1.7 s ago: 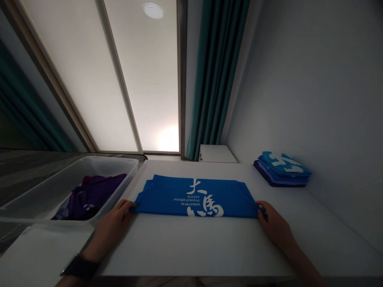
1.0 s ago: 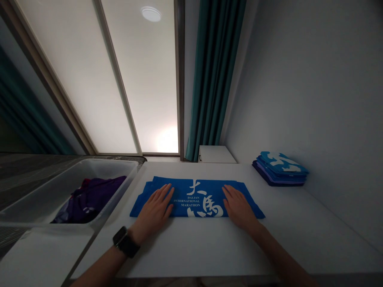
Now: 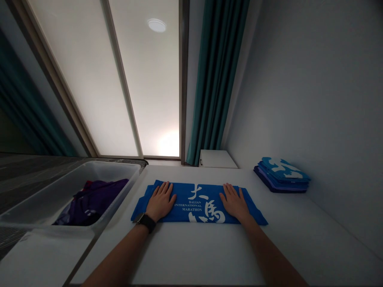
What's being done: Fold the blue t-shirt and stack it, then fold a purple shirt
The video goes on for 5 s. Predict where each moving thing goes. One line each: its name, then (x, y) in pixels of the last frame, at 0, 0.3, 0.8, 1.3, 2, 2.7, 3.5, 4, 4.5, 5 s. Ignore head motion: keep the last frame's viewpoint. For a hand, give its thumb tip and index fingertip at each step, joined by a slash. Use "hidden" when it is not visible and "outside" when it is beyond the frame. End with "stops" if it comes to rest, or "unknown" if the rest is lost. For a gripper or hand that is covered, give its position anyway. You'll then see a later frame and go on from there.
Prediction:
blue marathon t-shirt: (198, 202) (198, 202) (198, 202) (198, 202) (199, 203) (198, 203) (202, 176) (200, 186) (202, 197) (201, 198)
left hand: (175, 195)/(172, 185) (167, 195)/(165, 184) (161, 189)/(162, 181) (158, 187)/(162, 179) (162, 188)/(163, 185) (160, 189)/(161, 188) (160, 179)/(163, 178) (157, 196)/(162, 194) (155, 210)/(160, 208) (174, 199)/(175, 187)
right hand: (220, 193)/(224, 185) (229, 194)/(232, 185) (236, 192)/(237, 184) (239, 193)/(235, 184) (238, 193)/(235, 185) (237, 192)/(234, 190) (245, 180)/(241, 178) (246, 199)/(241, 195) (256, 211)/(248, 208) (236, 196)/(232, 190)

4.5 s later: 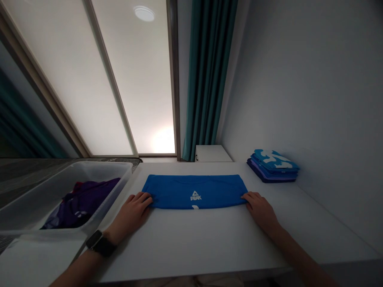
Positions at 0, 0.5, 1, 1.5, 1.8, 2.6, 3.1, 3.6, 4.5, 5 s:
blue marathon t-shirt: (196, 191) (195, 193) (194, 194) (196, 201) stops
left hand: (148, 207)/(153, 204) (168, 195)/(169, 183) (172, 189)/(171, 179) (168, 193)/(169, 184) (145, 193)/(150, 184) (143, 192)/(149, 186) (146, 194)/(149, 190) (151, 202)/(153, 196) (153, 191)/(156, 189) (173, 184)/(173, 183)
right hand: (248, 201)/(240, 199) (229, 189)/(225, 183) (215, 187)/(217, 178) (217, 192)/(219, 182) (211, 190)/(211, 180) (155, 196)/(156, 195) (161, 185)/(161, 185) (168, 177)/(166, 178) (208, 179)/(207, 178) (211, 184)/(213, 184)

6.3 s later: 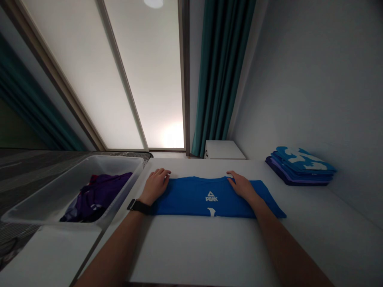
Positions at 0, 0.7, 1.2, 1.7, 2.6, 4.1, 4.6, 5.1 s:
left hand: (169, 176)/(172, 174) (186, 193)/(184, 180) (190, 193)/(188, 180) (189, 193)/(187, 180) (150, 177)/(155, 172) (156, 184)/(159, 184) (155, 185)/(157, 186) (154, 193)/(158, 191)
right hand: (229, 178)/(226, 173) (230, 177)/(226, 173) (197, 194)/(198, 181) (201, 192)/(202, 179) (201, 192)/(202, 180) (179, 198)/(173, 194) (165, 185)/(160, 183) (165, 184)/(162, 183)

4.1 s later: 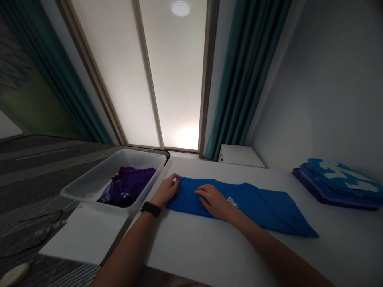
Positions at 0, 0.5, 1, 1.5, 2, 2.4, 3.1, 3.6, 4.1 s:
left hand: (179, 181)/(181, 181) (178, 182)/(179, 183) (178, 189)/(180, 187) (177, 202)/(180, 200) (175, 202)/(179, 203) (172, 200)/(177, 199) (183, 207)/(187, 194) (198, 201)/(201, 186) (203, 198)/(201, 184)
right hand: (200, 197)/(194, 193) (186, 183)/(181, 181) (186, 182)/(183, 181) (184, 181)/(182, 177) (189, 180)/(189, 178) (194, 176)/(192, 173) (191, 196)/(192, 183) (211, 202)/(212, 187) (216, 198)/(215, 184)

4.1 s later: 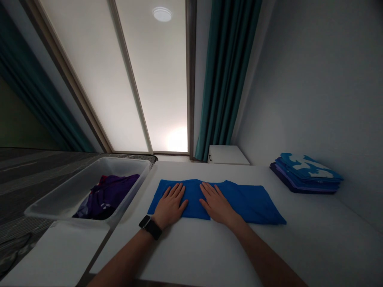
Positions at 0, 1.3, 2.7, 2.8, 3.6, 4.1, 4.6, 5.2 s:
blue marathon t-shirt: (212, 201) (212, 201) (202, 195) (201, 195) (199, 196) stops
left hand: (188, 201)/(186, 187) (189, 194)/(191, 184) (229, 183)/(227, 184) (229, 183)/(228, 184) (225, 180)/(229, 180) (223, 178)/(225, 177) (215, 203)/(218, 191) (172, 184)/(173, 177)
right hand: (200, 199)/(200, 185) (246, 187)/(240, 184) (245, 193)/(246, 190) (245, 194)/(245, 190) (247, 192)/(246, 187) (227, 199)/(228, 187) (228, 199)/(228, 187) (234, 195)/(234, 185)

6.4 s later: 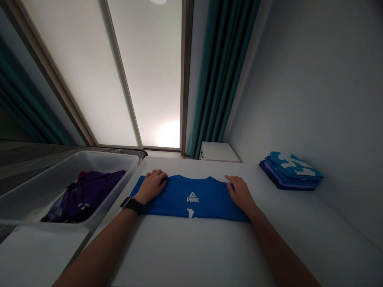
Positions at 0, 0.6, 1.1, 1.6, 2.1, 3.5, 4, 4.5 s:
left hand: (165, 181)/(168, 180) (157, 180)/(159, 177) (155, 179)/(157, 178) (151, 180)/(152, 178) (151, 181)/(156, 178) (150, 182)/(151, 184) (171, 184)/(175, 180) (180, 183)/(181, 184)
right hand: (228, 183)/(224, 177) (233, 187)/(230, 186) (232, 184)/(227, 181) (231, 188)/(225, 184) (234, 186)/(225, 185) (233, 187)/(233, 188) (218, 188)/(215, 185) (210, 188)/(207, 190)

